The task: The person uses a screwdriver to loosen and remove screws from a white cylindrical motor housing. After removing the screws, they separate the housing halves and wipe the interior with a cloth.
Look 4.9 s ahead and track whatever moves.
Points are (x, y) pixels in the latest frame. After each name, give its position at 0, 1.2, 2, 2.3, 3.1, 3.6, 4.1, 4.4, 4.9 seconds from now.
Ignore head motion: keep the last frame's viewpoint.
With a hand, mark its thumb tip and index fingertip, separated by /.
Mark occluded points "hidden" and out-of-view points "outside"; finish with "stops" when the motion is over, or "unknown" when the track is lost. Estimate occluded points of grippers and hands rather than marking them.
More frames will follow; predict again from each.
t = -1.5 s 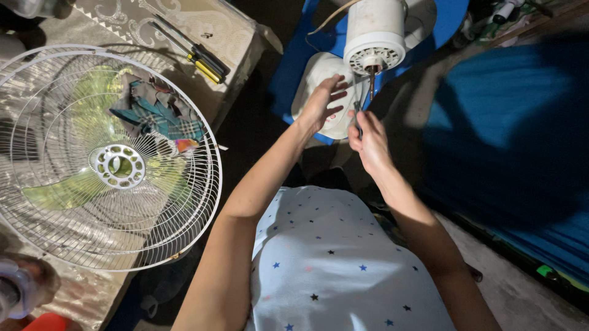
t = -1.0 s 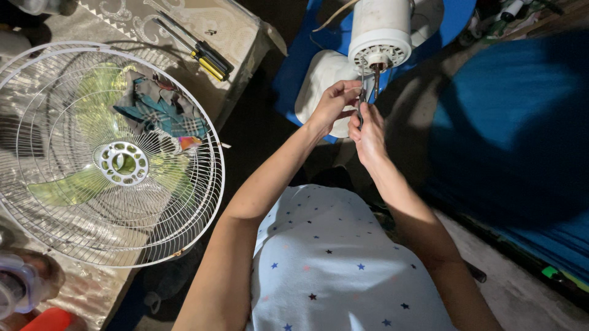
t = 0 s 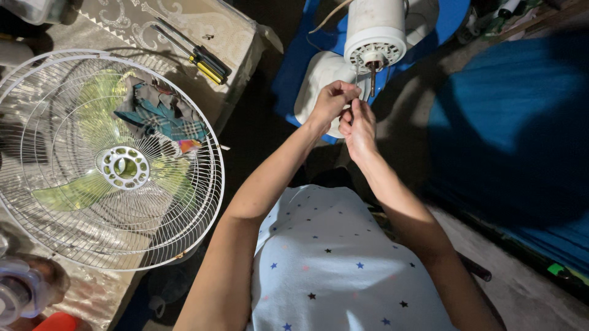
right hand: (356, 99)/(351, 104) (352, 103)/(349, 110) (361, 106)/(352, 108) (360, 105)/(352, 110) (358, 107)/(345, 107) (353, 107)/(353, 109) (353, 109)/(349, 111) (357, 112)/(345, 113) (357, 111)/(354, 112)

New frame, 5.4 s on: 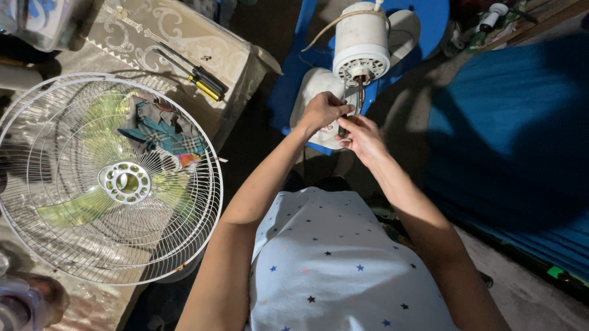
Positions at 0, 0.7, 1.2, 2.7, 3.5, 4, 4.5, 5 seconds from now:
left hand: (353, 108)/(339, 108) (340, 104)/(346, 105) (352, 105)/(343, 105) stops

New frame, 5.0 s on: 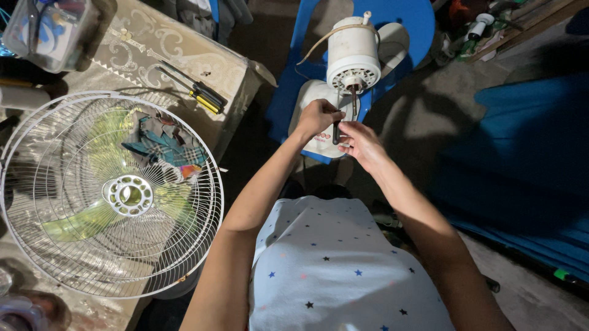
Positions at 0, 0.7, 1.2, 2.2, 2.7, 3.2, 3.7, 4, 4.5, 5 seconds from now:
right hand: (343, 125)/(342, 126) (342, 127)/(335, 129) (340, 128)/(339, 130) (345, 121)/(335, 127) (341, 126)/(329, 128) (342, 125)/(335, 127) (339, 125)/(340, 128) (338, 126)/(339, 126) (345, 121)/(333, 127) (341, 125)/(328, 126)

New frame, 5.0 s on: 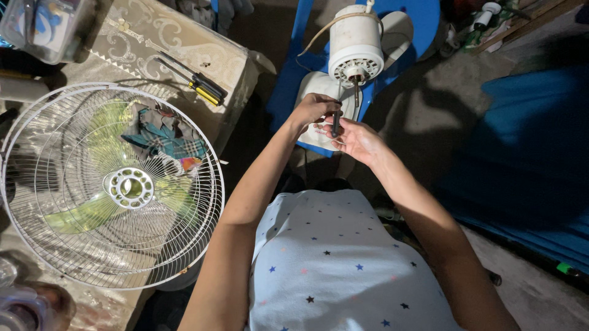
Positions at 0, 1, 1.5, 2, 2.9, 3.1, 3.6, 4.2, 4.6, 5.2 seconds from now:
left hand: (336, 107)/(339, 107) (348, 108)/(338, 109) (345, 109)/(336, 109) (338, 107)/(338, 108) (346, 106)/(340, 108) (348, 109)/(339, 108) (345, 109)/(337, 109) (337, 106)/(338, 108) (331, 95)/(337, 93) (333, 78)/(338, 79)
right hand: (341, 120)/(328, 121) (337, 121)/(339, 122) (337, 120)/(337, 121) (345, 115)/(328, 121) (340, 119)/(341, 122) (339, 119)/(339, 121) (338, 118)/(338, 120) (343, 115)/(332, 121) (341, 119)/(336, 120) (344, 120)/(337, 122)

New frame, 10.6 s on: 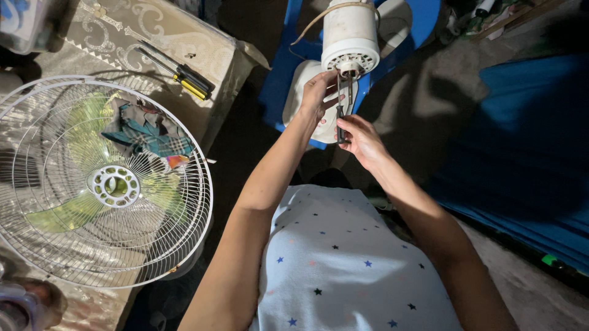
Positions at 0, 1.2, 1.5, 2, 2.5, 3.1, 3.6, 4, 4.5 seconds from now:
small black-handled screwdriver: (340, 109) (244, 45) (230, 44) (233, 45) (317, 108) (382, 136) (382, 132) stops
left hand: (333, 72)/(338, 75) (253, 71)/(254, 70) (258, 93)/(233, 86) (261, 91)/(237, 82) (289, 84)/(271, 71) (354, 109)/(351, 104) (346, 137)/(347, 132) (339, 148)/(342, 145) (356, 134)/(360, 128)
right hand: (340, 121)/(341, 123) (247, 61)/(252, 62) (232, 57)/(237, 57) (237, 58)/(236, 56) (326, 104)/(319, 113) (386, 155)/(380, 142) (384, 147)/(381, 141) (383, 143)/(386, 133) (381, 138)/(380, 131)

